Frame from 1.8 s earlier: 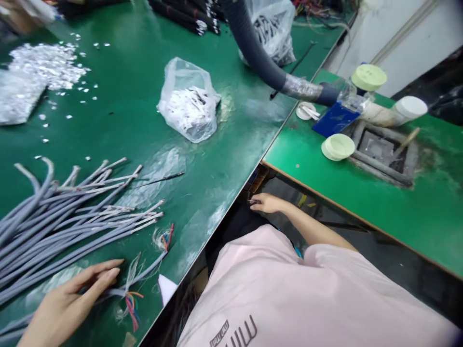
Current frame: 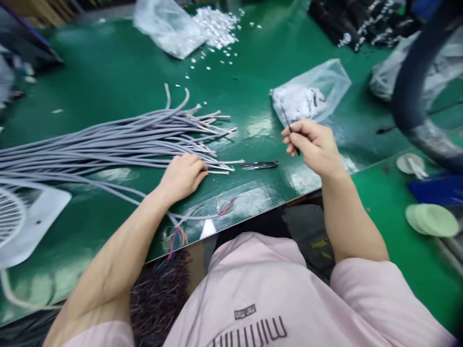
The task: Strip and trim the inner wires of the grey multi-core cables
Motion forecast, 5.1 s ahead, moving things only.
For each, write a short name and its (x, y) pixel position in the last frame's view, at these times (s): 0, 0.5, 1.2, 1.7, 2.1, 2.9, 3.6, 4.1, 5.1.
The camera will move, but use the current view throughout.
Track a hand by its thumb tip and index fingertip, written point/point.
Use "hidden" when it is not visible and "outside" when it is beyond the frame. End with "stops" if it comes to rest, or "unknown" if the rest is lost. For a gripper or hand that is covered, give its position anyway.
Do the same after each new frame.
thin metal pick with black handle: (291, 130) (258, 183) (249, 177) (248, 179) (248, 177) (242, 179) (237, 178) (218, 185) (246, 181)
grey multi-core cable: (217, 173) (216, 174) (216, 178) (216, 179) (216, 180) (216, 180) (214, 178) (206, 179) (216, 181)
left hand: (209, 172)/(206, 171) (211, 178)/(212, 177) (211, 181)/(212, 178) (211, 181)/(212, 179) (211, 182)/(212, 179) (211, 182)/(212, 180) (208, 181)/(207, 185) (211, 180)/(208, 187) (212, 182)/(213, 185)
right hand: (292, 134)/(285, 135) (266, 184)/(256, 179) (254, 179)/(247, 175) (249, 179)/(242, 177) (251, 178)/(245, 176) (243, 179)/(237, 179) (236, 177)/(231, 181) (223, 180)/(219, 185) (249, 185)/(242, 185)

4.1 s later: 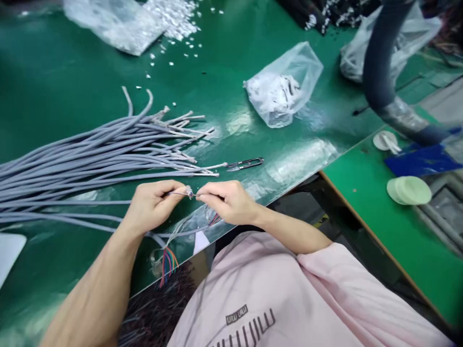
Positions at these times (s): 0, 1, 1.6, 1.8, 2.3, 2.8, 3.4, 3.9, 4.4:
thin metal pick with black handle: (200, 196) (226, 186) (218, 193) (198, 225) (225, 186) (202, 223) (230, 188) stops
grey multi-core cable: (184, 192) (195, 192) (199, 193) (200, 188) (198, 189) (199, 181) (200, 190) stops
left hand: (190, 192)/(189, 199) (192, 194)/(194, 197) (195, 197)/(199, 198) (197, 191)/(198, 195) (194, 193)/(197, 195) (195, 184)/(199, 189) (196, 193)/(199, 195) stops
right hand: (203, 190)/(200, 196) (233, 190)/(226, 192) (219, 195)/(214, 200) (205, 219)/(195, 226) (230, 188)/(223, 190) (202, 225)/(189, 226) (234, 190)/(231, 192) stops

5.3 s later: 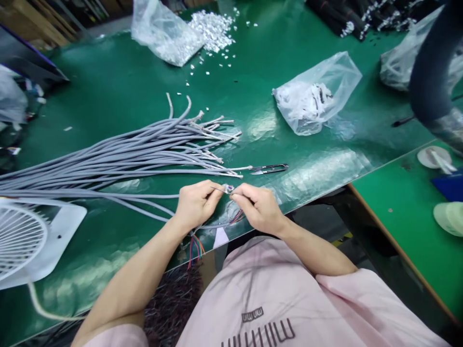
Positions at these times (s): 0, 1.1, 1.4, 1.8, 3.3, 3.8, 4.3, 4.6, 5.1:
thin metal pick with black handle: (234, 195) (240, 181) (236, 186) (225, 189) (236, 184) (231, 189) (244, 183) stops
grey multi-core cable: (225, 188) (216, 181) (216, 183) (221, 185) (216, 185) (216, 189) (215, 179) (217, 184) (216, 185)
left hand: (222, 190)/(224, 195) (210, 183)/(214, 187) (211, 184)/(215, 188) (217, 184)/(220, 187) (210, 189)/(217, 190) (212, 191)/(217, 195) (211, 180)/(215, 180) (213, 186)/(217, 174) (213, 186)/(215, 171)
right hand: (233, 190)/(233, 199) (246, 185)/(238, 183) (239, 189)/(230, 191) (225, 196)/(218, 203) (239, 186)/(233, 187) (225, 190)/(229, 198) (251, 187)/(246, 188) stops

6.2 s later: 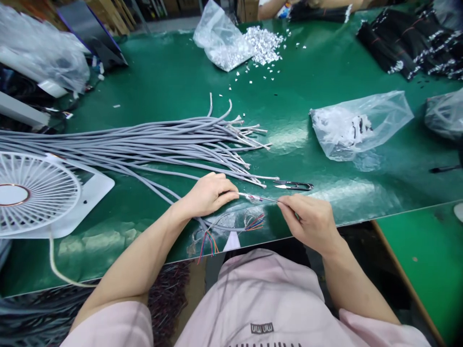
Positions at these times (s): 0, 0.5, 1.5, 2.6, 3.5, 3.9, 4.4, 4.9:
thin metal pick with black handle: (278, 201) (269, 199) (268, 198) (254, 196) (256, 193) (249, 192) (248, 190) (252, 187)
grey multi-core cable: (242, 195) (242, 193) (242, 194) (240, 179) (240, 175) (238, 173) (241, 175) (245, 179)
left hand: (239, 195)/(236, 197) (239, 195)/(236, 194) (240, 195)/(236, 195) (238, 184)/(234, 184) (235, 178)/(236, 179) (234, 179)/(235, 180) (235, 181)/(238, 181) (238, 186)/(241, 184)
right hand: (281, 205)/(277, 207) (272, 201)/(269, 204) (271, 200)/(267, 203) (255, 200)/(253, 205) (261, 195)/(254, 195) (251, 196)/(243, 194) (250, 191)/(241, 190) (247, 185)/(245, 193)

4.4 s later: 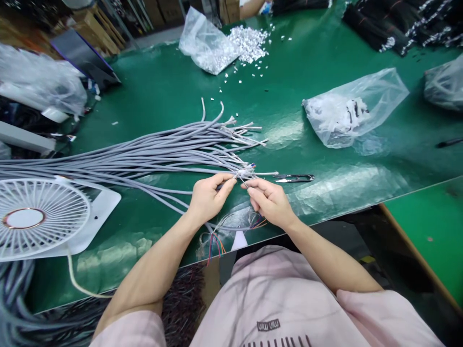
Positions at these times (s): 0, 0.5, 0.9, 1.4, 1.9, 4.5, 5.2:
thin metal pick with black handle: (247, 188) (250, 184) (252, 181) (256, 177) (243, 180) outside outside
grey multi-core cable: (239, 174) (244, 178) (235, 182) (232, 168) (228, 171) hidden hidden
left hand: (234, 181)/(237, 180) (237, 185)/(241, 183) (238, 183)/(238, 190) (231, 174)/(231, 179) (224, 173)/(226, 182) unknown
right hand: (249, 189)/(241, 189) (245, 183)/(245, 191) (245, 184)/(250, 194) (257, 177)/(252, 181) (246, 187)/(239, 185) outside outside

